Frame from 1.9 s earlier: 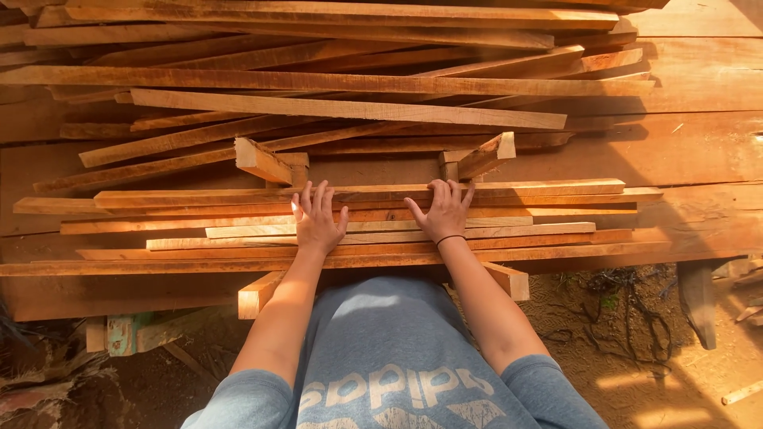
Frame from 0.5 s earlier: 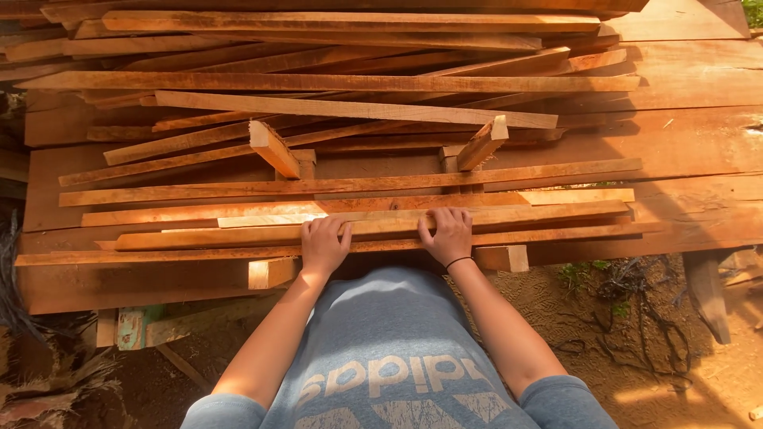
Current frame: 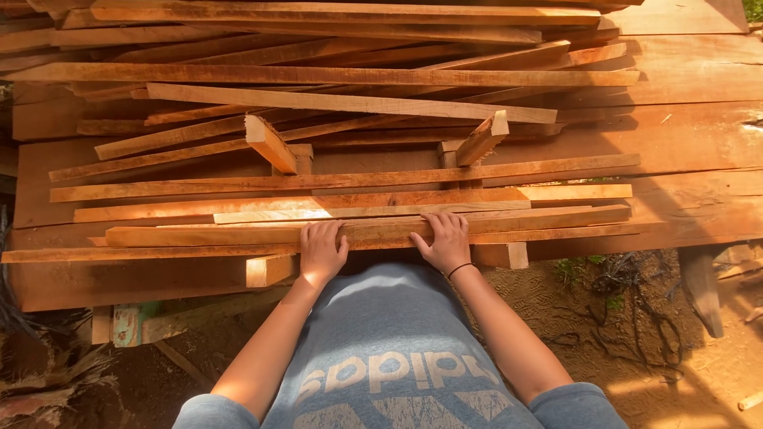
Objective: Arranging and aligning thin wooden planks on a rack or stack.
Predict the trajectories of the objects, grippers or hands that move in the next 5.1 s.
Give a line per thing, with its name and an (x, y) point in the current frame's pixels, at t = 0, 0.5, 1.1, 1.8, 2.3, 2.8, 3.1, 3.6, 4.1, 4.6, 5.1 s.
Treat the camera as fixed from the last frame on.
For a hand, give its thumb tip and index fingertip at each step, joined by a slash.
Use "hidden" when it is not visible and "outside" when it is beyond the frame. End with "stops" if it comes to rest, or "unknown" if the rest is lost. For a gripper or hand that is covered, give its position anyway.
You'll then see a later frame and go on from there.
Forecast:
left hand: (344, 237)/(344, 223) (350, 239)/(348, 225) (362, 245)/(347, 226) (344, 192)/(340, 190) (348, 197)/(333, 188) (337, 196)/(333, 199) (343, 199)/(328, 189) (343, 202)/(328, 193) (335, 198)/(327, 194) (330, 200)/(328, 204) (336, 205)/(332, 211)
right hand: (413, 235)/(423, 216) (415, 237)/(423, 221) (410, 247)/(421, 220) (415, 193)/(422, 187) (411, 195)/(425, 184) (409, 196)/(424, 193) (406, 203)/(419, 191) (405, 209)/(420, 197) (405, 205)/(420, 198) (409, 212)/(420, 206) (406, 214)/(421, 210)

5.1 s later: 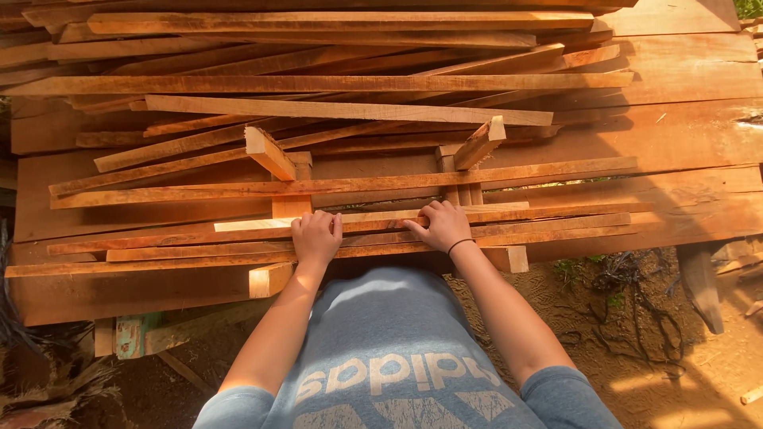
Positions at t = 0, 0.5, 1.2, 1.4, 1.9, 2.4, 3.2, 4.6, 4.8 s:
long bowed wooden slat: (345, 185) (345, 185) (345, 185) (345, 185) (345, 185) (351, 180) (357, 202) (335, 212) (332, 212)
left hand: (338, 215)/(333, 222) (339, 219)/(336, 213) (336, 215)/(331, 224) (335, 217)/(330, 227) (338, 204)/(334, 190) (351, 206)/(328, 178) (345, 200)/(331, 202) (343, 203)/(336, 206) (345, 201)/(338, 209)
right hand: (407, 224)/(422, 219) (403, 226)/(424, 212) (401, 227)/(412, 219) (401, 229)/(412, 222) (410, 199)/(421, 200) (398, 199)/(417, 165) (400, 201)/(413, 200) (403, 216)/(411, 201) (405, 217)/(413, 205)

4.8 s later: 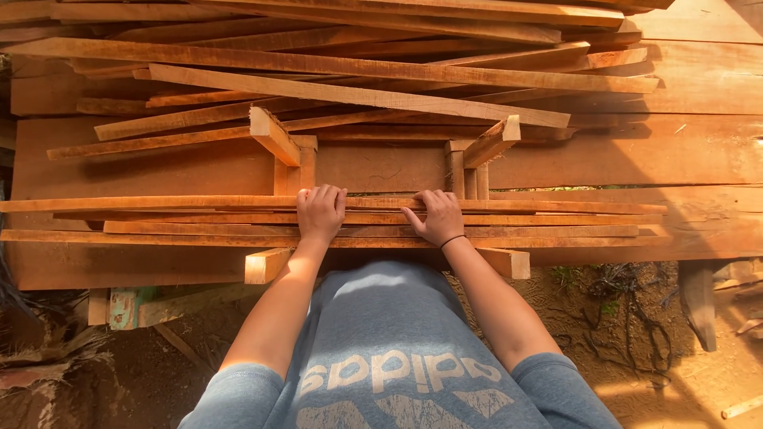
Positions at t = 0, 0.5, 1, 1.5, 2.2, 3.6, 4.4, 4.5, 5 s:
thick wooden slat with dark stain: (371, 231) (371, 231) (371, 231) (371, 231) (370, 232) (359, 229) (372, 203) (378, 197) (380, 185)
wide reddish wooden slat: (359, 218) (359, 218) (359, 218) (359, 218) (358, 220) (344, 219) (355, 192) (362, 186) (367, 174)
long bowed wooden slat: (335, 203) (338, 202) (343, 204) (349, 206) (346, 211) (332, 205) (343, 176) (352, 169) (356, 161)
long thin wooden slat: (335, 242) (335, 242) (335, 242) (335, 242) (334, 244) (326, 241) (335, 213) (342, 208) (347, 197)
left hand: (346, 190)/(338, 198) (346, 183)/(337, 197) (346, 189)/(338, 202) (350, 198)/(345, 197) (359, 210)/(348, 201) (328, 251)/(344, 241) (341, 230)/(361, 226) (354, 228)/(374, 230) (349, 213)/(330, 184)
right hand: (406, 211)/(415, 199) (399, 206)/(412, 196) (398, 208)/(410, 199) (394, 213)/(404, 197) (390, 256)/(399, 198) (411, 249)/(403, 198) (417, 228)/(409, 173) (415, 227)/(407, 172) (414, 224)/(430, 184)

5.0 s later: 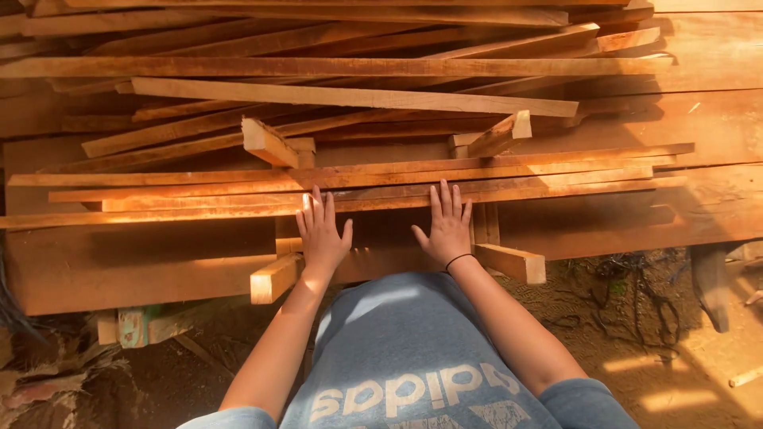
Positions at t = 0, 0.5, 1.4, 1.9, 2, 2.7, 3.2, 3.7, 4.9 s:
thick wooden slat with dark stain: (378, 193) (381, 213) stops
wide reddish wooden slat: (364, 182) (367, 203) stops
long bowed wooden slat: (352, 172) (357, 197) stops
long thin wooden slat: (343, 206) (352, 218) (332, 243) (353, 246) (352, 246) (345, 241) (355, 243) (356, 244) (351, 249)
left hand: (347, 218)/(326, 189) (338, 229)/(332, 216) (350, 252)/(338, 237) (354, 230)/(338, 241) (355, 230)/(338, 241) (350, 251)/(340, 237) (356, 253)/(341, 239) (364, 244)/(343, 239) (363, 245)/(345, 242)
right hand: (414, 227)/(430, 185) (429, 222)/(436, 211) (437, 249)/(436, 234) (417, 239)/(429, 235) (415, 233)/(429, 237) (421, 243)/(433, 235) (415, 241)/(425, 235) (412, 238)/(428, 237) (412, 245)/(421, 237)

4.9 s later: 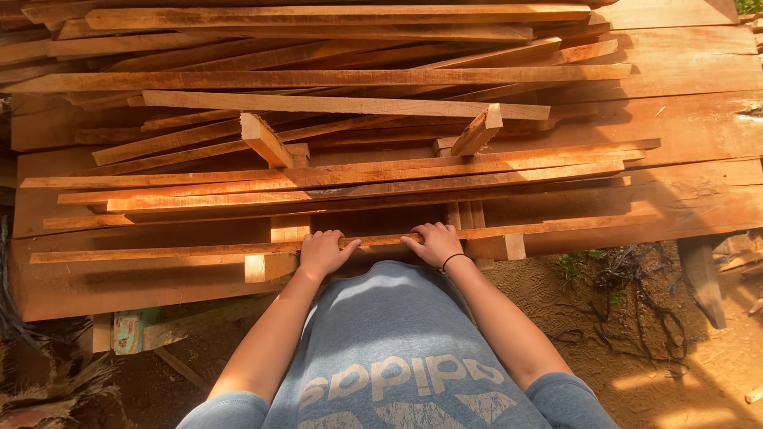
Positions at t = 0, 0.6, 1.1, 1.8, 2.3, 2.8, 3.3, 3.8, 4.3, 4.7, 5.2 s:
thin wooden slat with dark tip: (337, 207) (337, 207) (336, 212) (334, 225) (338, 222) (337, 230) (341, 227) (341, 231) (337, 241) (336, 240) (350, 236)
left hand: (356, 241)/(340, 241) (345, 222)/(340, 210) (342, 225)/(333, 209) (336, 232)/(327, 218) (342, 219)/(330, 219) (343, 230)/(330, 225) (344, 231)/(330, 219) (346, 235)/(340, 224) (354, 258)/(334, 239) (347, 253)/(336, 231) (340, 228)/(327, 199)
right hand: (404, 240)/(414, 234) (409, 226)/(417, 204) (403, 222)/(420, 201) (414, 228)/(423, 213) (410, 218)/(421, 215) (411, 223)/(420, 221) (408, 226)/(421, 215) (413, 228)/(425, 219) (406, 252)/(416, 233) (405, 249)/(412, 224) (408, 222)/(420, 191)

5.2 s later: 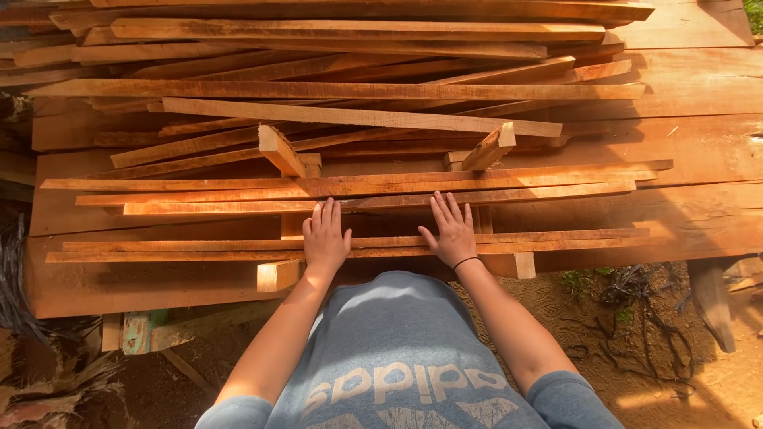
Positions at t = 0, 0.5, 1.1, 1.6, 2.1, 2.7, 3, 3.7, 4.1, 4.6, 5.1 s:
thick wooden slat with dark stain: (379, 201) (379, 207) (372, 247) (360, 238) (359, 240) (390, 243) (388, 251) (385, 250) stops
left hand: (350, 231)/(338, 202) (344, 220)/(342, 207) (343, 265)/(339, 240) (347, 258)/(343, 237) (347, 256)/(348, 238) (348, 256)/(351, 234) (348, 263)/(349, 245) (352, 261)/(353, 246) (351, 265)/(353, 244) (348, 261)/(353, 246) (363, 229)/(355, 225)
right hand: (418, 227)/(430, 197) (431, 214)/(431, 198) (445, 252)/(446, 233) (432, 249)/(433, 234) (432, 252)/(433, 238) (435, 254)/(431, 232) (434, 259)/(431, 238) (426, 260)/(427, 243) (426, 261)/(427, 239) (423, 261)/(422, 243) (419, 222)/(428, 217)

